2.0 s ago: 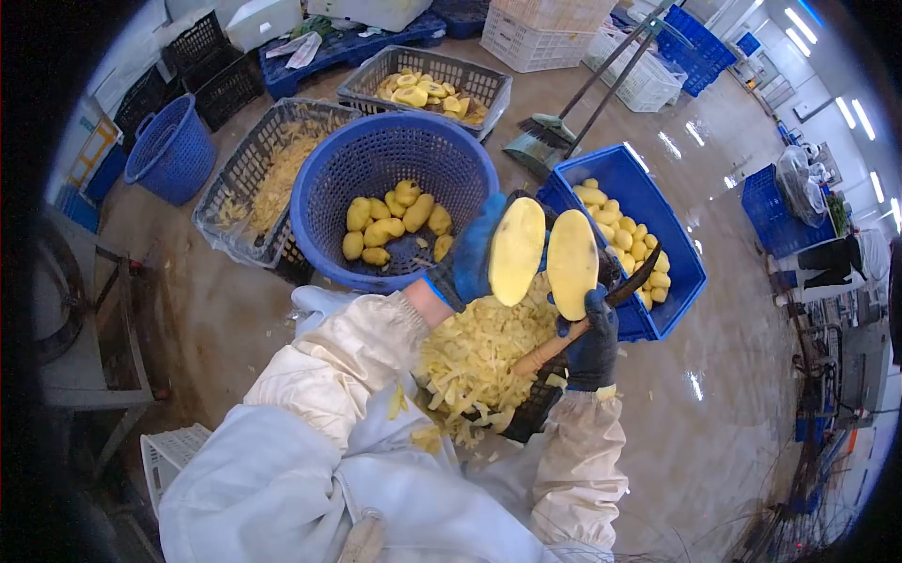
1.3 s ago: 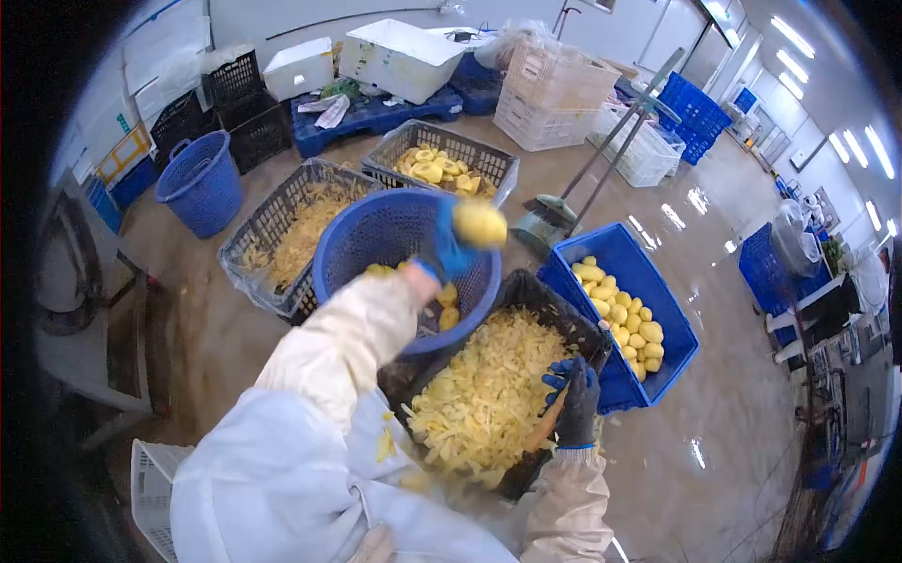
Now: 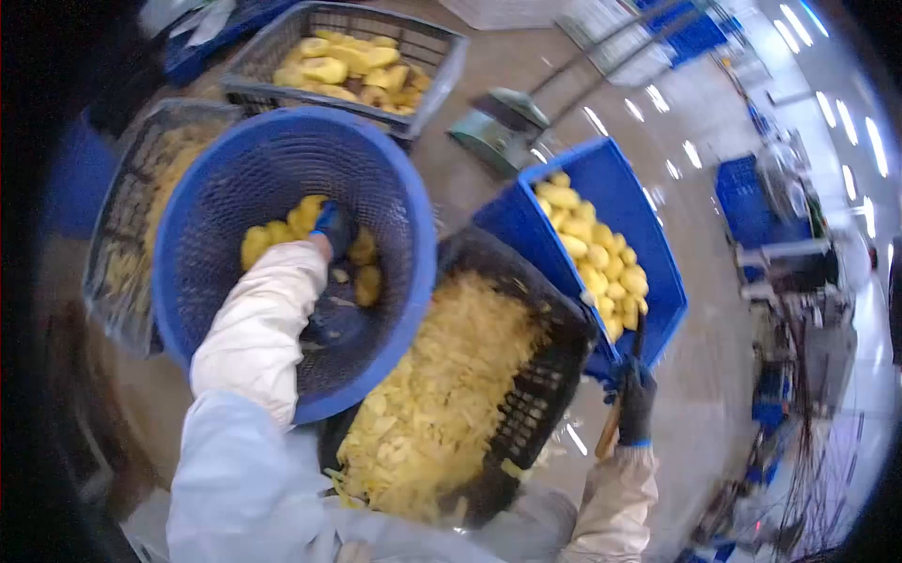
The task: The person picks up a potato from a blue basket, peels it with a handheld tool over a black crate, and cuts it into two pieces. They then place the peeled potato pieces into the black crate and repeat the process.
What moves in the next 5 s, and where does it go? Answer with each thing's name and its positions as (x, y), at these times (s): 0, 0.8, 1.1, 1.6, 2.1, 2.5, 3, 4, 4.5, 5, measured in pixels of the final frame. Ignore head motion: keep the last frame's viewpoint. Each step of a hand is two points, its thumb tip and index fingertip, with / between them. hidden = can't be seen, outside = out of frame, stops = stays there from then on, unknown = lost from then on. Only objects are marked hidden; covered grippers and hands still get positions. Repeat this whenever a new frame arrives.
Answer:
knife with wooden handle: (627, 383) (604, 336) (600, 325) (615, 381) (634, 487) stops
metal handheld peeler: hidden hidden hidden (626, 460) (474, 530) (515, 495) (603, 473) (453, 558) (528, 489) (589, 434)
large long potato: (320, 277) (320, 303) (213, 505) outside (485, 528) outside outside (488, 550) outside outside
left hand: (347, 235)/(350, 228) (316, 315)/(327, 279) (209, 547)/(215, 410) (461, 544)/(524, 503) (493, 481)/(532, 471) (511, 549)/(538, 517) (508, 555)/(531, 517) (493, 502)/(535, 506) (505, 525)/(535, 514) (509, 535)/(528, 519)
right hand: (632, 360)/(619, 367) (610, 352)/(618, 356) (602, 351)/(612, 350) (630, 470)/(652, 430) (499, 532)/(498, 520) (528, 507)/(523, 494) (596, 486)/(604, 473) (481, 561)/(490, 550) (548, 498)/(546, 485) (595, 438)/(593, 436)

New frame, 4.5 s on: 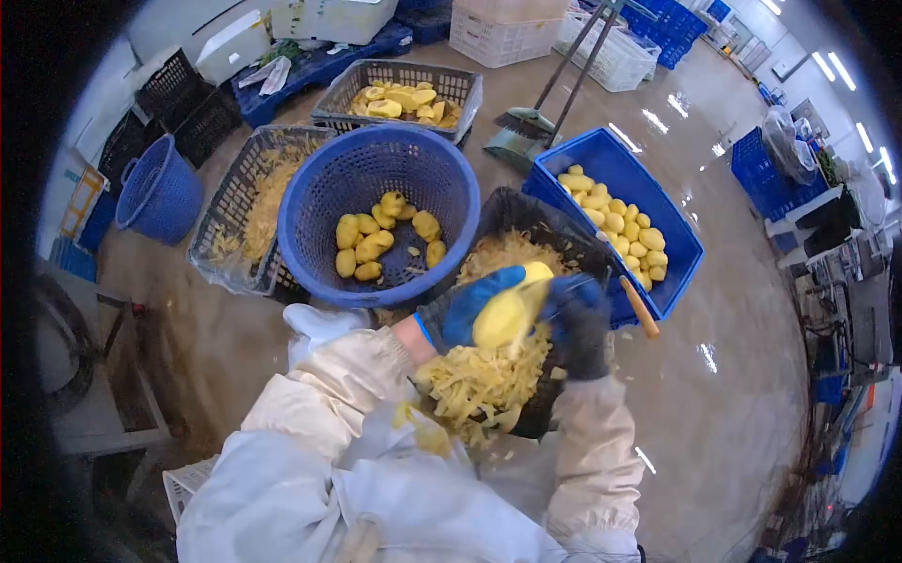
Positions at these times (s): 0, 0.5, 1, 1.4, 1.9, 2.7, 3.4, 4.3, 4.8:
metal handheld peeler: (544, 286) (592, 274) (594, 271) (580, 280) (503, 313) (583, 276) (585, 277) (534, 288) (586, 275)
large long potato: (512, 305) (519, 323) (520, 315) (516, 289) (513, 285) (522, 301) (518, 315) (501, 262) (507, 252)
left hand: (520, 269)/(547, 289) (528, 294)/(547, 307) (536, 292)/(553, 290) (522, 263)/(543, 273) (509, 246)/(544, 270) (531, 279)/(556, 301) (524, 289)/(544, 302) (492, 237)/(506, 243) (496, 232)/(519, 235)
right hand: (559, 290)/(557, 286) (597, 275)/(596, 276) (601, 271)/(599, 275) (578, 287)/(584, 279) (524, 314)/(527, 308) (581, 282)/(584, 279) (580, 280)/(579, 281) (545, 292)/(547, 289) (606, 269)/(603, 269)

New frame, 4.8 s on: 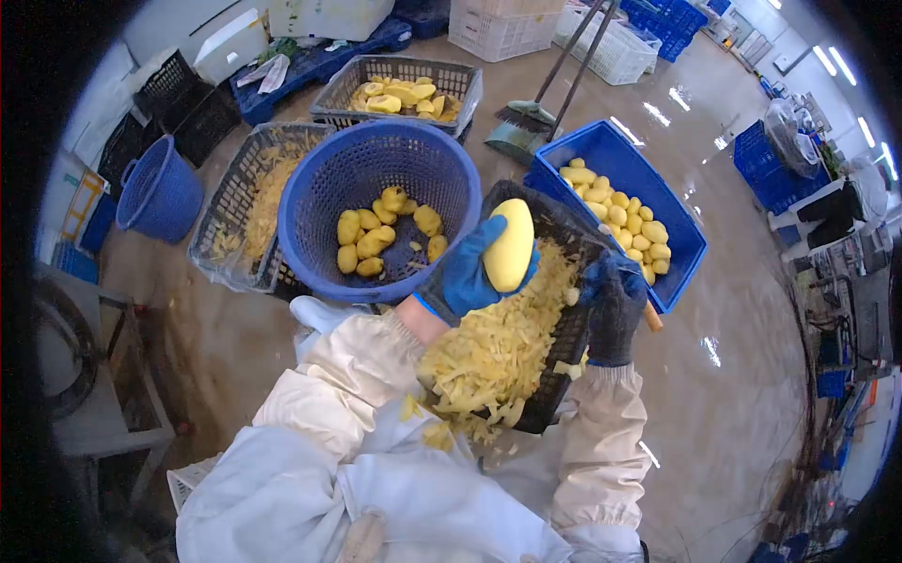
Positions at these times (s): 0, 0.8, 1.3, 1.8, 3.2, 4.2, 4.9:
metal handheld peeler: (589, 267) (569, 281) (600, 277) (602, 271) (594, 280) (569, 248) (576, 257)
large long potato: (509, 245) (525, 287) (521, 291) (489, 281) (574, 165) stops
medium oval potato: (369, 266) (369, 266) (369, 266) (369, 266) (369, 266) (437, 203) (526, 296)
left hand: (497, 224)/(520, 227) (535, 317)/(550, 265) (522, 304)/(553, 278) (505, 245)/(544, 262) (387, 224)/(393, 220) (440, 197)/(454, 197) (530, 259)/(554, 278)
right hand: (608, 261)/(606, 261) (581, 284)/(582, 285) (609, 287)/(603, 277) (605, 288)/(605, 272) (598, 279)/(601, 271) (582, 244)/(568, 248) (574, 260)/(572, 264)

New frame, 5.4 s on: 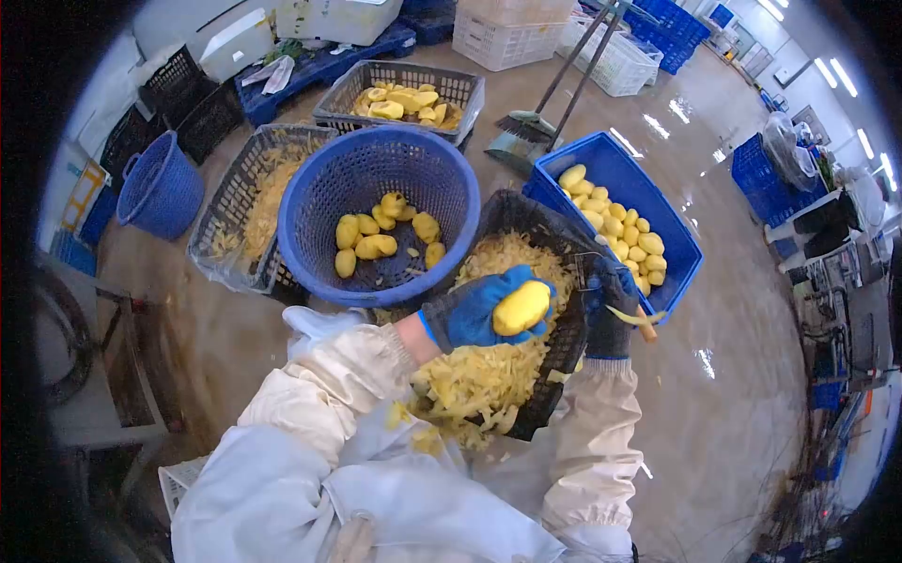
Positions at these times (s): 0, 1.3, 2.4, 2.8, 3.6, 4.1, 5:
metal handheld peeler: (586, 265) (527, 288) (585, 271) (583, 270) (557, 281) (511, 293) (515, 296)
medium oval potato: (521, 308) (516, 291) (509, 293) (513, 294) (512, 284) stops
left hand: (520, 267)/(545, 291) (526, 265)/(545, 287) (507, 253)/(533, 277) (521, 255)/(538, 259) (517, 251)/(535, 270) (510, 246)/(536, 270) (517, 250)/(540, 277)
right hand: (582, 269)/(582, 265) (540, 288)/(541, 286) (579, 273)/(585, 270) (579, 269)/(580, 267) (576, 276)/(572, 279) (548, 286)/(547, 290) (524, 295)/(526, 292)

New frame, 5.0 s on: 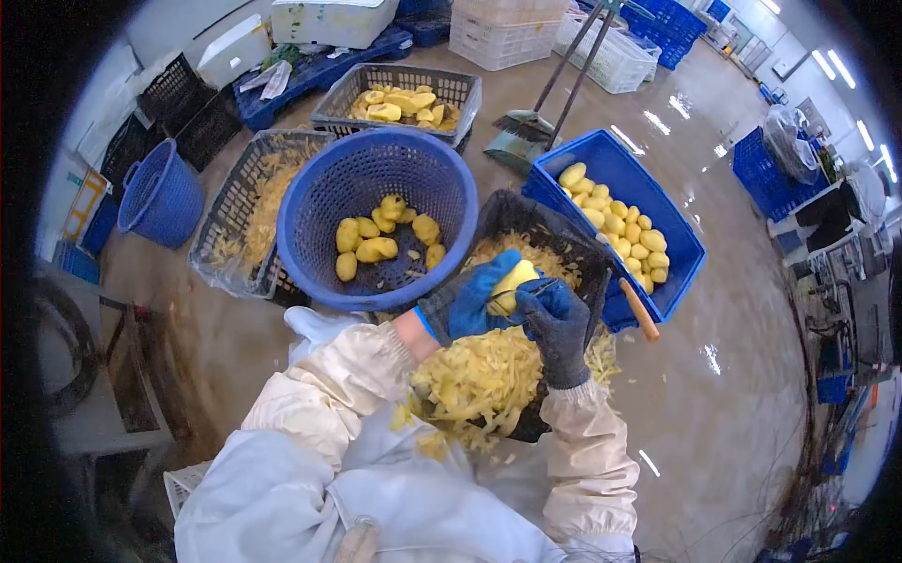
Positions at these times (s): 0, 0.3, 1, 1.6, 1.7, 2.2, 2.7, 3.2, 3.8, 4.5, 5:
metal handheld peeler: (512, 297) (594, 270) (578, 278) (505, 297) (533, 280) (562, 277) (592, 269) (589, 276) (592, 281) (589, 275) (531, 289)
medium oval potato: (513, 287) (518, 305) (516, 285) (506, 287) (509, 293) (515, 298) (521, 302) (521, 297) (530, 300) (523, 291) (515, 291)
left hand: (513, 250)/(537, 278) (518, 266)/(544, 292) (511, 250)/(538, 276) (505, 254)/(531, 269) (504, 259)/(528, 280) (515, 269)/(538, 284) (518, 267)/(549, 297) (521, 268)/(546, 281) (542, 323)/(549, 264) (531, 284)/(537, 255) (520, 266)/(525, 257)
right hand: (521, 296)/(524, 293) (590, 273)/(591, 272) (577, 279)/(578, 283) (529, 292)/(529, 292) (553, 281)/(555, 280) (569, 277)/(570, 277) (594, 272)/(596, 272) (596, 279)/(598, 277) (595, 284)/(592, 283) (595, 277)/(597, 277) (544, 282)/(546, 284)

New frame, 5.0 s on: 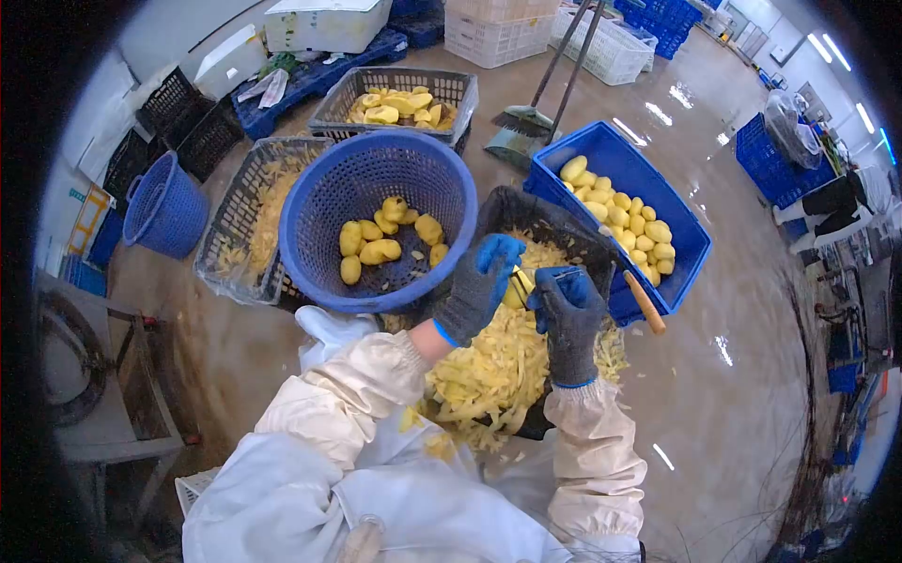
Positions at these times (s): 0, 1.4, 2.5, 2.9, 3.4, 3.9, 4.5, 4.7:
metal handheld peeler: (528, 284) (577, 258) (571, 269) (514, 298) (572, 273) (574, 285) (540, 263) (537, 265)
medium oval potato: (513, 287) (502, 272) (502, 287) (505, 292) (588, 250) hidden hidden hidden
left hand: (517, 261)/(522, 253) (503, 251)/(512, 253) (532, 295)/(542, 260) (519, 293)/(531, 258) (561, 244)/(576, 242) (402, 219)/(398, 218) (448, 254)/(443, 252) (451, 239)/(450, 242)
right hand: (541, 277)/(543, 279) (571, 273)/(573, 270) (584, 268)/(577, 270) (556, 287)/(554, 287) (596, 273)/(592, 276) (591, 272)/(585, 277) (551, 249)/(553, 256) (548, 255)/(550, 260)

